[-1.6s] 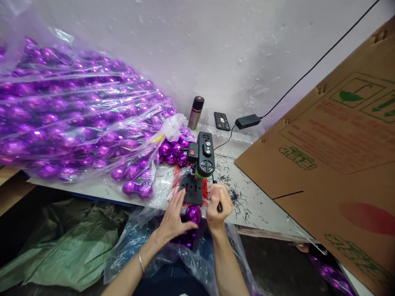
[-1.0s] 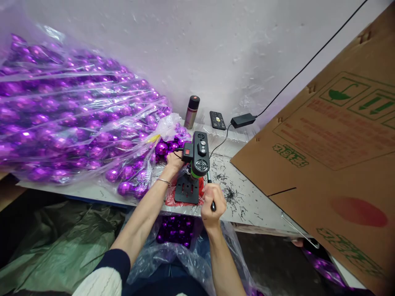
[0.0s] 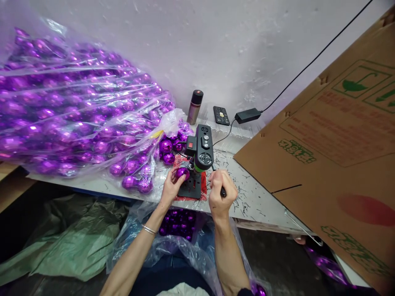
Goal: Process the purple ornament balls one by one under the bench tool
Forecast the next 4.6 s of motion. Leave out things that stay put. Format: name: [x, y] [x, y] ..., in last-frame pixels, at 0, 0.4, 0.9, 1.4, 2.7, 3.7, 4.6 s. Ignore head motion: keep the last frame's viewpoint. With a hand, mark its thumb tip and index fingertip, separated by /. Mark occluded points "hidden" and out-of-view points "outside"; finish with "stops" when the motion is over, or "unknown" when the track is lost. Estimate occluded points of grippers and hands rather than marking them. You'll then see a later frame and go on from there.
purple ornament ball: [183, 173] [192, 179] [193, 180] [193, 181] hidden hidden hidden
purple ornament ball: [169, 159] [169, 159] [169, 159] [169, 159] [173, 156] [187, 176] [192, 180]
drill press lever with black grip: [222, 191] [222, 194] [214, 202] [211, 204] [217, 198] [222, 193] [211, 202]
left hand: [185, 175]/[180, 167] [194, 185]/[189, 172] [196, 187]/[191, 173] [195, 186]/[190, 173] [172, 163]/[172, 151] [190, 179]/[185, 171] [196, 186]/[190, 173]
right hand: [217, 174]/[211, 189] [215, 178]/[209, 190] [209, 189]/[203, 196] [209, 194]/[202, 199] [213, 184]/[206, 195] [216, 177]/[211, 191] [209, 192]/[202, 198]

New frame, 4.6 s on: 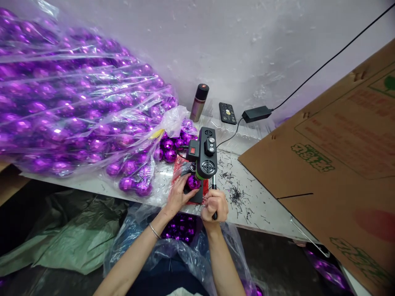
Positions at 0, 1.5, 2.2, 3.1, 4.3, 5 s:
purple ornament ball: [170, 155] [170, 157] [173, 177] [195, 183] [194, 185] [199, 247]
drill press lever with black grip: [214, 212] [221, 209] [228, 204] [226, 208] [208, 211] [221, 209]
left hand: [197, 189]/[192, 174] [173, 160]/[172, 149] [173, 171]/[174, 171] [196, 188]/[192, 174] [195, 187]/[192, 174] [181, 187]/[181, 170]
right hand: [212, 201]/[204, 206] [217, 192]/[209, 203] [222, 183]/[216, 201] [219, 189]/[211, 200] [207, 203]/[201, 206] [216, 193]/[208, 204]

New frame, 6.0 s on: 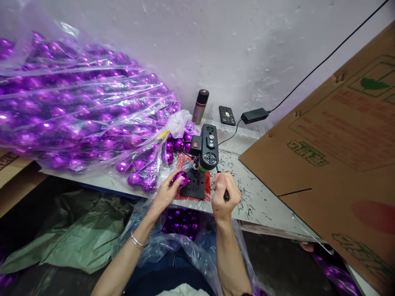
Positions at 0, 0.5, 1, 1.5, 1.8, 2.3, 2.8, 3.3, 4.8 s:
purple ornament ball: [182, 178] [193, 178] [197, 179] [197, 181] [197, 181] [193, 193] hidden hidden hidden
purple ornament ball: [169, 159] [169, 159] [169, 159] [169, 159] [169, 159] [169, 159] [172, 160] [174, 160] [196, 178]
drill press lever with black grip: [226, 194] [225, 196] [223, 199] [215, 205] [214, 204] [227, 196] [221, 199] stops
left hand: [181, 177]/[181, 169] [195, 185]/[192, 171] [200, 185]/[195, 171] [201, 186]/[195, 172] [201, 186]/[195, 173] [199, 205]/[189, 182] [168, 161]/[173, 152] [177, 165]/[177, 155] [199, 188]/[195, 172]
right hand: [221, 178]/[213, 191] [219, 180]/[213, 192] [218, 185]/[211, 195] [214, 195]/[206, 198] [212, 196]/[205, 198] [221, 181]/[213, 193] [217, 185]/[210, 195] [217, 184]/[210, 195] [216, 187]/[209, 196]

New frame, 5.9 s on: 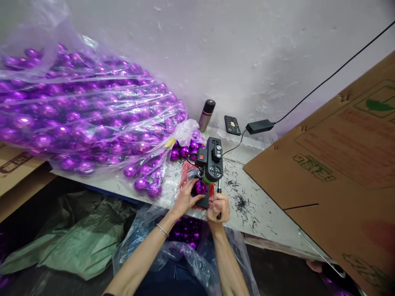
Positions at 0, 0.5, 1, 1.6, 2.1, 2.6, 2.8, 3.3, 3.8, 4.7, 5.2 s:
purple ornament ball: [201, 187] [208, 205] hidden hidden hidden hidden hidden hidden hidden hidden hidden
purple ornament ball: [175, 154] [175, 154] [177, 152] [187, 183] [196, 187] [201, 188] [201, 189] [201, 189] [201, 190] hidden hidden
drill press lever with black grip: [219, 213] [229, 210] [227, 210] [232, 209] [234, 207] [232, 209] [226, 213] [220, 215] [214, 214] [227, 212] [226, 213]
left hand: [203, 195]/[200, 180] [184, 201]/[187, 184] [180, 160]/[181, 151] [192, 190]/[185, 174] [198, 196]/[195, 181] [203, 196]/[200, 181] [203, 197]/[200, 181] [203, 198]/[200, 182] [203, 196]/[200, 181] [201, 239]/[209, 228] unknown
right hand: [218, 204]/[211, 209] [225, 193]/[217, 205] [223, 195]/[216, 206] [226, 192]/[220, 204] [227, 190]/[220, 202] [225, 192]/[219, 203] [221, 198]/[215, 207] [219, 205]/[211, 209] [215, 205]/[208, 210] [223, 197]/[216, 207] [222, 197]/[215, 207]

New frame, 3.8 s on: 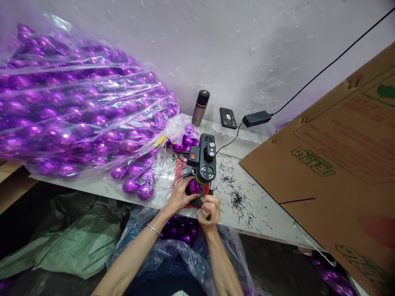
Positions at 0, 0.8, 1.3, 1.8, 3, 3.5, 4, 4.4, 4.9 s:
purple ornament ball: [178, 147] [178, 147] hidden hidden [187, 181] [194, 184] stops
drill press lever with black grip: [209, 215] [222, 214] [221, 215] [230, 208] [225, 210] [225, 211] [220, 214] [215, 215] [214, 215]
left hand: [199, 193]/[196, 178] [197, 237]/[205, 226] unknown
right hand: [210, 205]/[202, 210] [217, 198]/[210, 209] [217, 197]/[209, 209] [222, 188]/[215, 203] [220, 193]/[212, 205] [220, 193]/[211, 202] [216, 198]/[208, 207] [212, 204]/[204, 208] [210, 205]/[203, 208]

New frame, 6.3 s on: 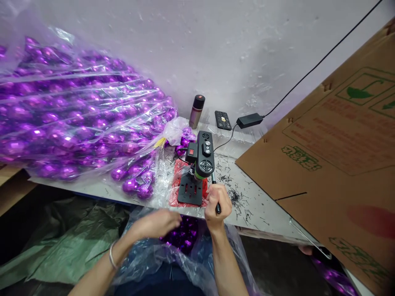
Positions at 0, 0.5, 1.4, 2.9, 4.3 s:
purple ornament ball: [180, 151] [182, 150] [191, 182] [193, 185] hidden
purple ornament ball: hidden hidden [185, 142] [185, 142] [172, 154]
left hand: [179, 224]/[180, 225] [184, 156]/[183, 147] [193, 190]/[189, 177] [196, 191]/[192, 177] [171, 149]/[171, 149]

